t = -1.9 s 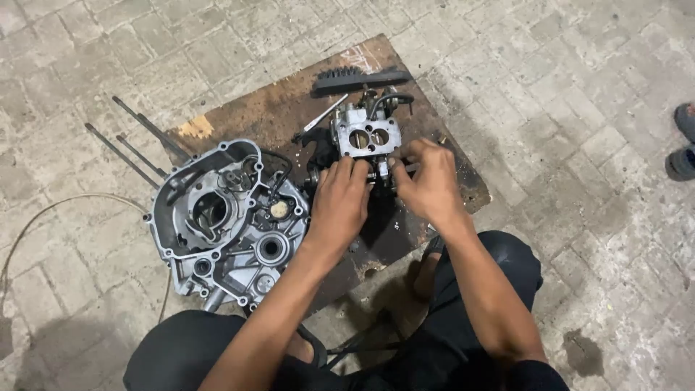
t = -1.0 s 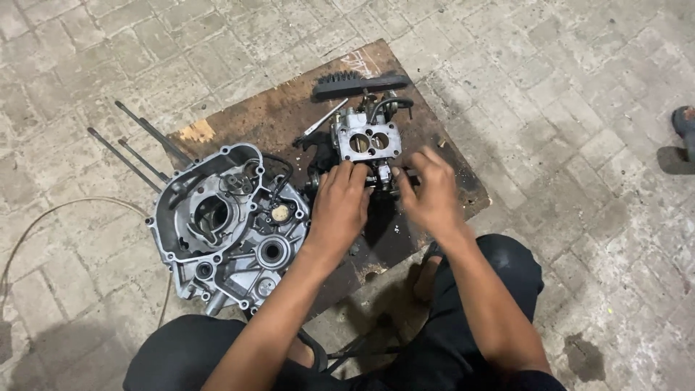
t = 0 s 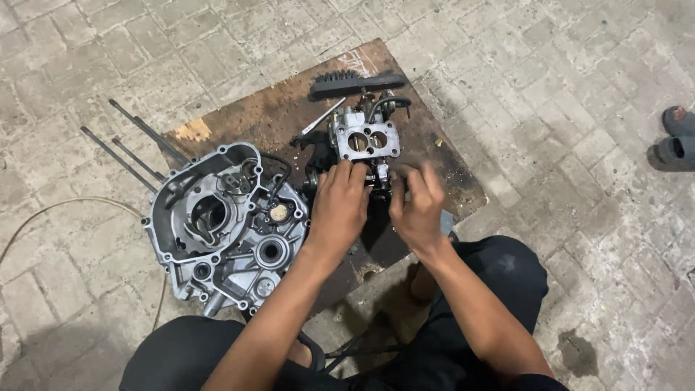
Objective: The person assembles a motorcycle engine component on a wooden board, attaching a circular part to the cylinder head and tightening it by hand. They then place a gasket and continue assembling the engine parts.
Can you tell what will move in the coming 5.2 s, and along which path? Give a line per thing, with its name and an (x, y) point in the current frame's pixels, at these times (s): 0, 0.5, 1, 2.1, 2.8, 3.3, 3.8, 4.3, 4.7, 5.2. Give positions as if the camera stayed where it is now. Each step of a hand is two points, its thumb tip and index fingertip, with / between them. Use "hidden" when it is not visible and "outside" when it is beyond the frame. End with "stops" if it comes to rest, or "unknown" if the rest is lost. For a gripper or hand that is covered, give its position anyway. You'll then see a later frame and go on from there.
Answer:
left hand: (367, 193)/(365, 176) (367, 192)/(365, 175) (366, 192)/(365, 176) (376, 196)/(366, 179) (378, 199)/(367, 179) (375, 203)/(367, 180) stops
right hand: (395, 168)/(392, 169) (399, 166)/(391, 167) (396, 172)/(387, 171) (400, 168)/(399, 166) (398, 174)/(395, 169) (399, 175)/(396, 172) (400, 178)/(395, 181) (399, 178)/(395, 181) (399, 184)/(398, 190) (400, 175)/(398, 180)

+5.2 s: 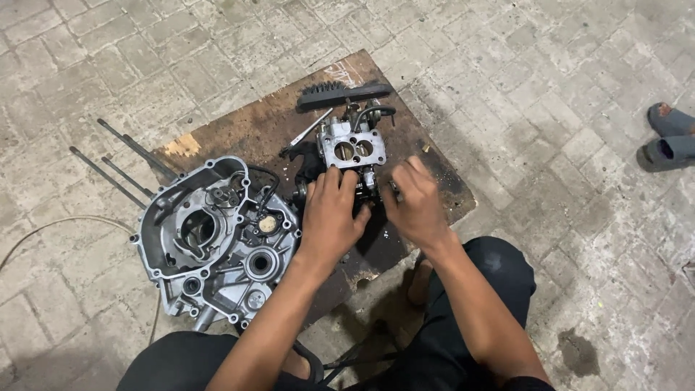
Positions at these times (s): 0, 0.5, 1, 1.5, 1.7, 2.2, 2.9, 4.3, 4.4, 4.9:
left hand: (365, 211)/(356, 188) (370, 211)/(355, 187) (372, 210)/(355, 188) (375, 209)/(355, 186) (373, 210)/(354, 186) (372, 212)/(355, 188) (370, 208)/(355, 187) (367, 206)/(356, 185) (368, 206)/(357, 184) (322, 160)/(316, 155)
right hand: (386, 181)/(384, 186) (379, 176)/(376, 185) (383, 174)/(378, 186) (385, 178)/(383, 189) (380, 176)/(379, 190) (382, 178)/(380, 191) (387, 181)/(385, 188) (388, 179)/(389, 180) (398, 172)/(397, 171) (408, 169)/(404, 164)

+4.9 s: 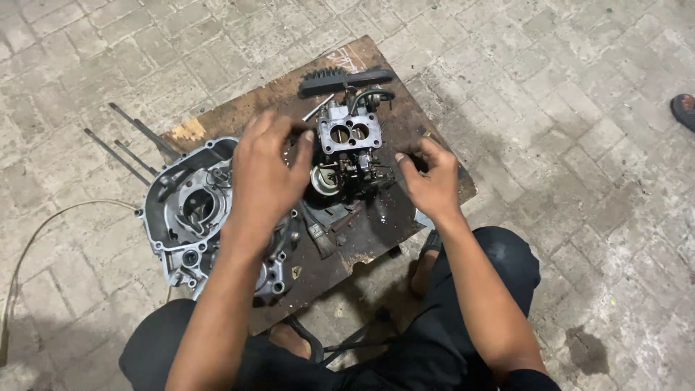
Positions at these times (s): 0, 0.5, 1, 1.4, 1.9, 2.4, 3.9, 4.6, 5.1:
black rag: (301, 139) (303, 164) (304, 167) (307, 135) (372, 166) (349, 202) (364, 231) (321, 231) (321, 231)
small folded sandpaper piece: hidden hidden hidden hidden hidden hidden hidden (395, 169) (357, 186)
left hand: (309, 137)/(305, 132) (308, 147)/(307, 144) (310, 154)/(304, 144) (299, 119)/(296, 112) (363, 172)/(378, 162) (326, 248)/(332, 231) (333, 244)/(342, 233) (313, 196)/(321, 170) (321, 195)/(324, 179)
right hand: (401, 151)/(397, 146) (383, 170)/(378, 167) (379, 183)/(379, 182) (382, 185)/(380, 181) (389, 186)/(386, 185) (393, 186)/(389, 194) (385, 180)/(381, 185) (398, 166)/(397, 166) (358, 188)/(355, 185)

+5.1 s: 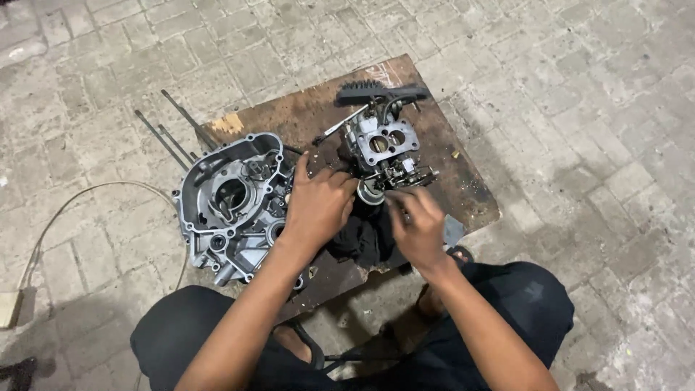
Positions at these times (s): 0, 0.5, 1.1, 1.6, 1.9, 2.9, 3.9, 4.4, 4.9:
small folded sandpaper piece: (386, 195) (367, 190) (366, 186) (363, 188) (359, 185) (398, 208) (380, 209) (384, 210) (387, 226)
left hand: (348, 200)/(353, 185) (351, 203)/(350, 189) (346, 199)/(352, 189) (341, 197)/(347, 187) (336, 195)/(345, 183) (342, 198)/(346, 189) (372, 215)/(377, 201) (379, 212)/(381, 202) (389, 234)/(390, 218)
right hand: (386, 198)/(384, 194) (373, 215)/(370, 197) (373, 240)/(367, 198) (369, 236)/(362, 199) (371, 243)/(364, 202) (392, 222)/(398, 214) (391, 206)/(385, 209) (388, 205)/(391, 203) (390, 221)/(397, 224)

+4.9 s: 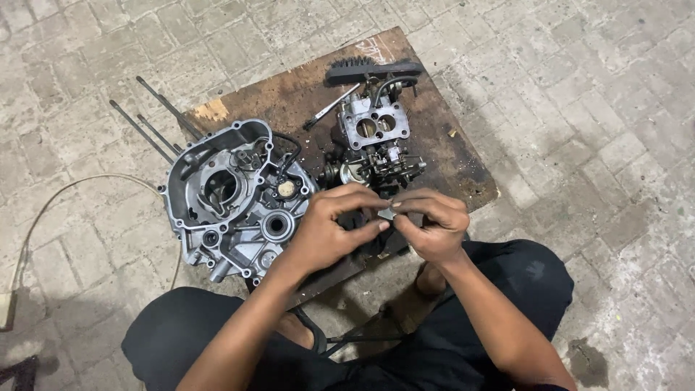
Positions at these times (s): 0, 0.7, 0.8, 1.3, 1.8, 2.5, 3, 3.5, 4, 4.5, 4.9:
small folded sandpaper piece: (387, 214) (373, 217) (377, 207) (382, 207) (380, 199) (378, 205) (380, 210) (378, 210) (382, 203) (402, 178) (417, 168)
left hand: (388, 223)/(390, 206) (369, 209)/(375, 212) (370, 206)/(379, 208) (376, 213)/(386, 211) (370, 208)/(378, 207) (371, 208)/(374, 199) (366, 208)/(379, 210) (369, 209)/(375, 207) (376, 202)/(369, 214) (356, 146)/(348, 106) (362, 158)/(364, 139)
right hand: (389, 208)/(396, 211) (379, 222)/(376, 225) (376, 214)/(373, 216) (384, 204)/(388, 206) (383, 200)/(387, 191) (378, 207)/(384, 200) (380, 216)/(385, 211) (380, 215)/(383, 205) (382, 200)/(379, 206) (406, 177)/(406, 179) (417, 166)/(416, 168)

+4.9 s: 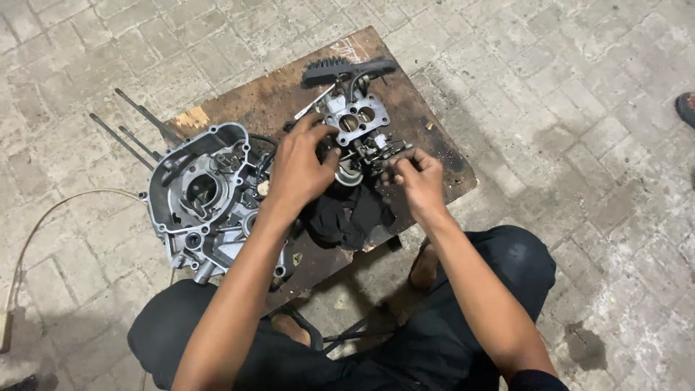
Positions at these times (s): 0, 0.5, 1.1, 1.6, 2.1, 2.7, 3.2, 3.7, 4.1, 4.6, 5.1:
twin-barrel metal carburetor: (356, 124) (347, 127) (347, 132) (339, 138) stops
small folded sandpaper piece: (393, 162) (389, 158) (384, 178) (378, 189) (374, 180) (381, 171) stops
left hand: (336, 154)/(337, 136) (344, 175)/(341, 163) (348, 182)/(358, 153) (340, 191)/(351, 168) (344, 189)/(353, 168) (343, 189)/(356, 165) (341, 190)/(358, 164) (340, 193)/(358, 166) stops
right hand: (393, 160)/(393, 161) (389, 157)/(391, 155) (387, 178)/(388, 171) (381, 187)/(383, 182) (379, 180)/(377, 177) (372, 166)/(384, 172) (372, 168)/(386, 173) (380, 177)/(381, 179) (381, 168)/(386, 172) (386, 173)/(390, 178) (384, 175)/(385, 178)

